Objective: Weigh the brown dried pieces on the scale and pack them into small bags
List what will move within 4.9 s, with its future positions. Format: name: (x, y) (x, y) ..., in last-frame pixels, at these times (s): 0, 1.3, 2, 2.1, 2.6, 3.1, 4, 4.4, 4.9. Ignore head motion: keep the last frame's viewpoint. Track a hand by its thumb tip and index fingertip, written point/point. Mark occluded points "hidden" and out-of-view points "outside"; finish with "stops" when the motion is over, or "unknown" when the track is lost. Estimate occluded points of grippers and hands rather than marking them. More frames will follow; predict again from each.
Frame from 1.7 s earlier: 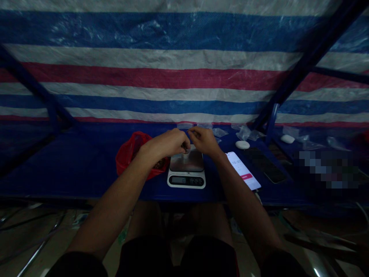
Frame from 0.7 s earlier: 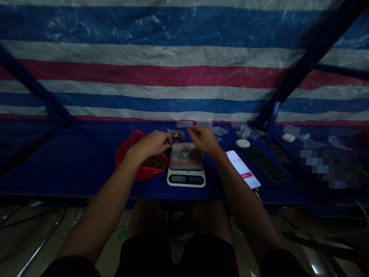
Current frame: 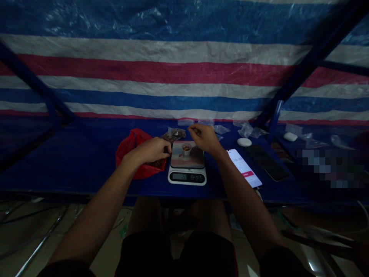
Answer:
left hand: (167, 154)/(170, 156) (179, 155)/(182, 154) (177, 152)/(180, 151) (182, 146)/(184, 145) (177, 136)/(182, 135) unknown

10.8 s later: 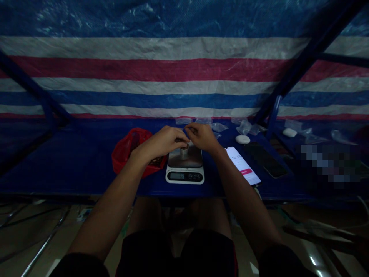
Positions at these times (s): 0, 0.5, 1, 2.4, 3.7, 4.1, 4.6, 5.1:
left hand: (186, 146)/(191, 146) (188, 146)/(194, 143) (190, 146)/(193, 142) (191, 159)/(195, 161) (182, 140)/(184, 141) (186, 143)/(187, 145) (187, 146)/(189, 146) (184, 145)/(188, 145)

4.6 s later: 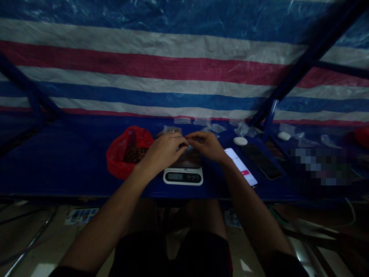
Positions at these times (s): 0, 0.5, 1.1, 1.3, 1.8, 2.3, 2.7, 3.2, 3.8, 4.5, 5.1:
left hand: (186, 146)/(188, 146) (183, 145)/(187, 145) (177, 144)/(183, 142) (176, 144)/(181, 143) (173, 146)/(177, 144) (169, 146)/(173, 146) (170, 148)/(174, 147) (167, 161)/(172, 159) (179, 133)/(185, 134) (181, 139)/(187, 142) (182, 141)/(188, 147)
right hand: (187, 141)/(184, 141) (187, 141)/(185, 143) (188, 155)/(187, 152) (188, 154)/(188, 155) (192, 156)/(190, 157) (191, 147)/(189, 146) (182, 143)/(181, 146) (212, 128)/(209, 126) (204, 133)/(204, 130) (202, 133)/(202, 131) (200, 132)/(200, 129)

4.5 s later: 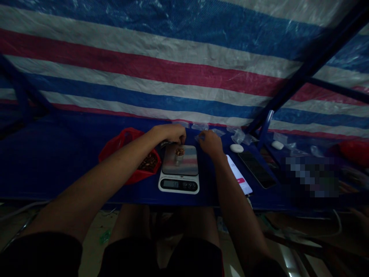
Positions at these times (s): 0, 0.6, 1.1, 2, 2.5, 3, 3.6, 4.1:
small clear plastic cup: (179, 155) (179, 155) (179, 155) (179, 155) (179, 155) (179, 152) (182, 146) (184, 144)
small clear zip bag: (199, 138) (198, 138) (198, 136) (169, 130) (166, 129) (163, 143) (168, 141) (170, 141)
left hand: (179, 144)/(184, 146) (181, 147)/(186, 153) (179, 147)/(185, 152) (185, 134)/(181, 136) (176, 141)/(178, 133) (168, 155)/(173, 142) (177, 152)/(177, 144) (180, 153)/(178, 145)
right hand: (200, 138)/(200, 136) (198, 137)/(198, 134) (198, 136)/(197, 133) (185, 135)/(185, 138) (186, 139)/(184, 131) (180, 161)/(179, 152) (182, 153)/(181, 146) (181, 152)/(182, 142)

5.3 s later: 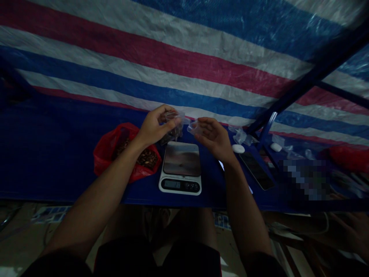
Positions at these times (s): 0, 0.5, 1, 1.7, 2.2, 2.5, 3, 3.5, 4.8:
small clear zip bag: (174, 125) (173, 120) (175, 128) (175, 129) (181, 136) (179, 135) (172, 133) stops
left hand: (183, 120)/(177, 115) (176, 106)/(175, 111) (182, 117)/(183, 121) (181, 121)/(185, 124) (189, 142)/(190, 134) (188, 136)/(189, 131) (176, 120)/(178, 117) (143, 159)/(146, 159) (161, 150)/(169, 150)
right hand: (192, 136)/(194, 120) (185, 158)/(180, 146) (183, 164)/(181, 164) (183, 159)/(181, 160) (191, 133)/(187, 132) (189, 138)/(188, 137) (201, 132)/(199, 131) (207, 123)/(206, 121) (198, 127)/(195, 134)

